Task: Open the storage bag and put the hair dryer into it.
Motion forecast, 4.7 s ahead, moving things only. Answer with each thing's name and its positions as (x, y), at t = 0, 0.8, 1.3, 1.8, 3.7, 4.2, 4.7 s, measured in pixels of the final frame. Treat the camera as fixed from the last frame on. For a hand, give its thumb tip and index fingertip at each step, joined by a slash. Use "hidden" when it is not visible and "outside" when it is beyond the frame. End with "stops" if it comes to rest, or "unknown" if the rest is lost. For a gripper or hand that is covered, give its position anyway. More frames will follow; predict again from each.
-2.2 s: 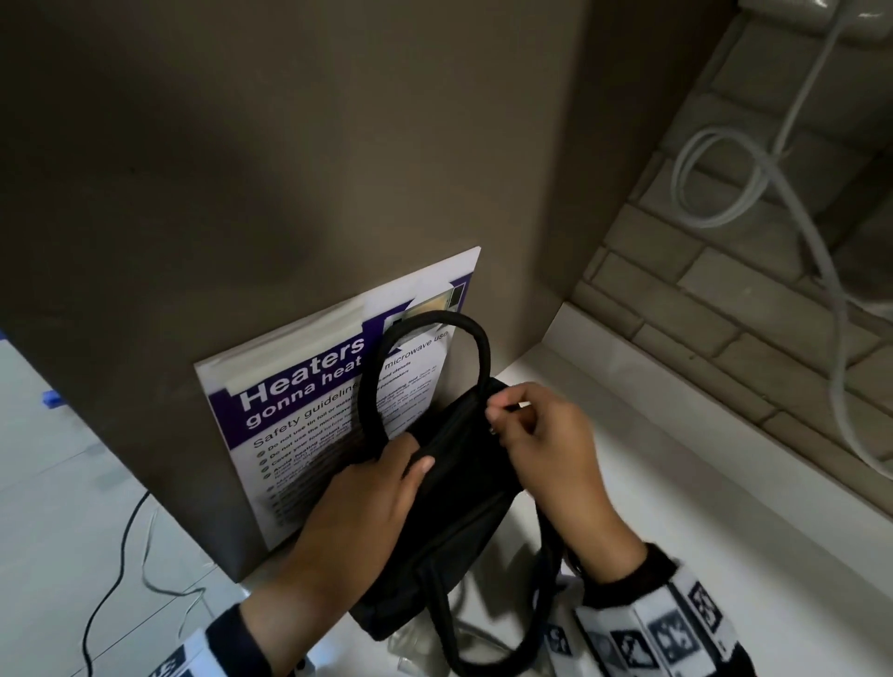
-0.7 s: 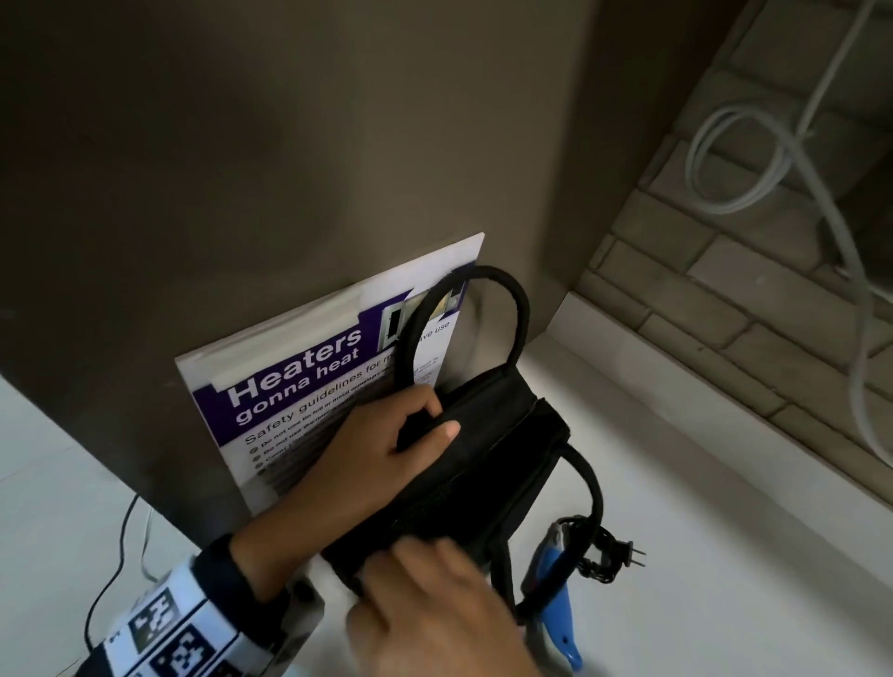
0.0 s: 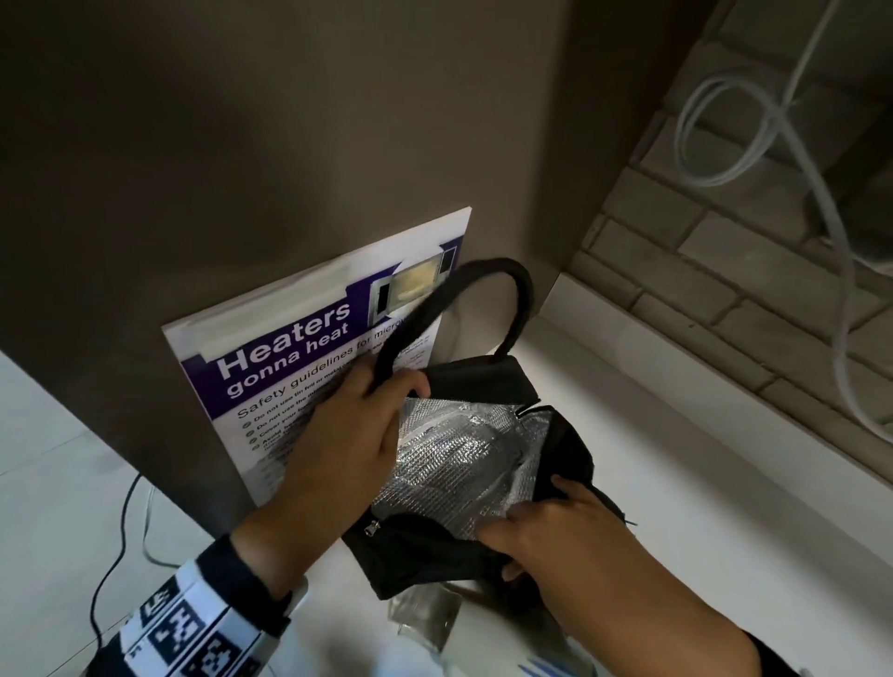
black insulated storage bag: (460, 477) (447, 479) (446, 476) (431, 481) (449, 484) (426, 484) (424, 490)
cream and blue hair dryer: (509, 649) (509, 649) (509, 649) outside (700, 564) (651, 509) (608, 462)
left hand: (399, 408)/(426, 384) (396, 412)/(423, 389) (440, 426)/(455, 414) outside/(585, 640) (512, 489)/(511, 456) (397, 401)/(402, 371) (383, 399)/(368, 368)
right hand: (537, 564)/(497, 552) (487, 658)/(458, 636) (502, 509)/(477, 474) (603, 529)/(586, 513) (731, 522)/(708, 490) unknown

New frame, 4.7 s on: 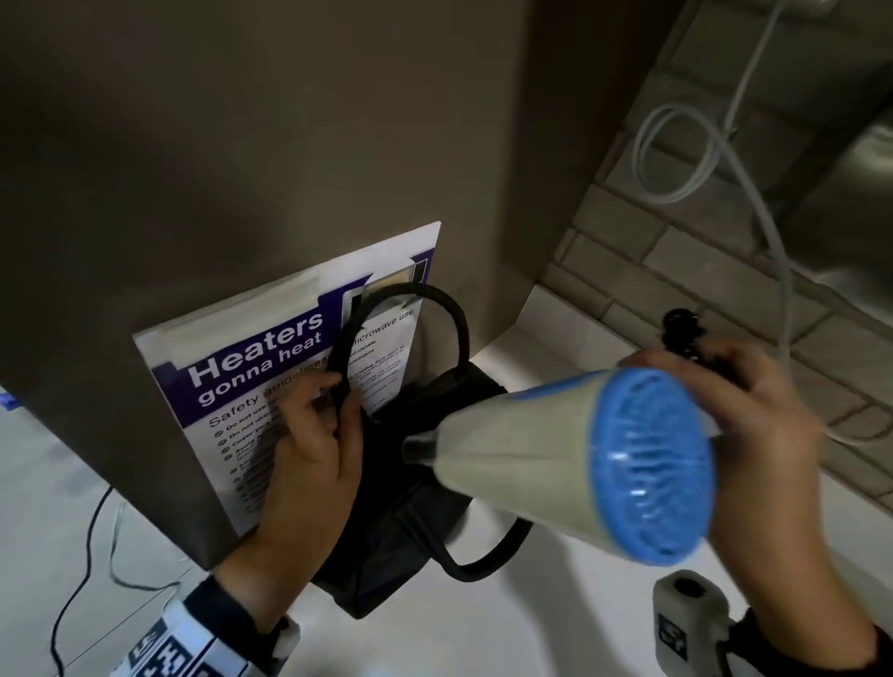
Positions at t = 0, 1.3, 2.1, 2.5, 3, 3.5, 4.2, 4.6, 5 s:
black insulated storage bag: (400, 498) (413, 453) (416, 478) (418, 487) (421, 478) (420, 488) (423, 482) (437, 469) (431, 477)
cream and blue hair dryer: (565, 458) (393, 504) (391, 477) (387, 476) (389, 474) (398, 450) stops
left hand: (357, 407)/(341, 376) (367, 429)/(345, 375) (392, 450)/(352, 358) (365, 451)/(363, 379) (370, 453)/(370, 383) (381, 456)/(376, 380) (367, 461)/(362, 413) (367, 471)/(364, 511) (373, 488)/(382, 512)
right hand: (642, 421)/(633, 379) (446, 486)/(420, 446) (424, 439)/(413, 422) (421, 461)/(445, 478) (399, 492)/(460, 505) (411, 418)/(447, 450) (499, 398)/(505, 378) (517, 395)/(517, 363) (449, 398)/(444, 376)

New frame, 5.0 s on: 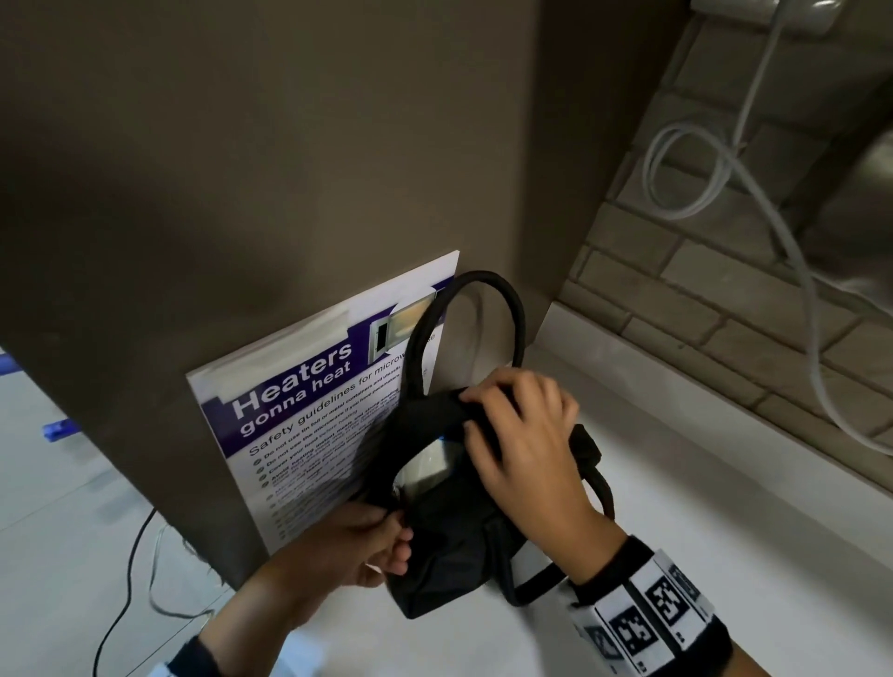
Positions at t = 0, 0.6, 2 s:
black insulated storage bag: (458, 500) (473, 481) (479, 485)
left hand: (402, 512)/(412, 536) (430, 490)/(418, 504) (435, 526)/(441, 490)
right hand: (473, 420)/(468, 399) (424, 471)/(422, 469) (558, 450)/(554, 454)

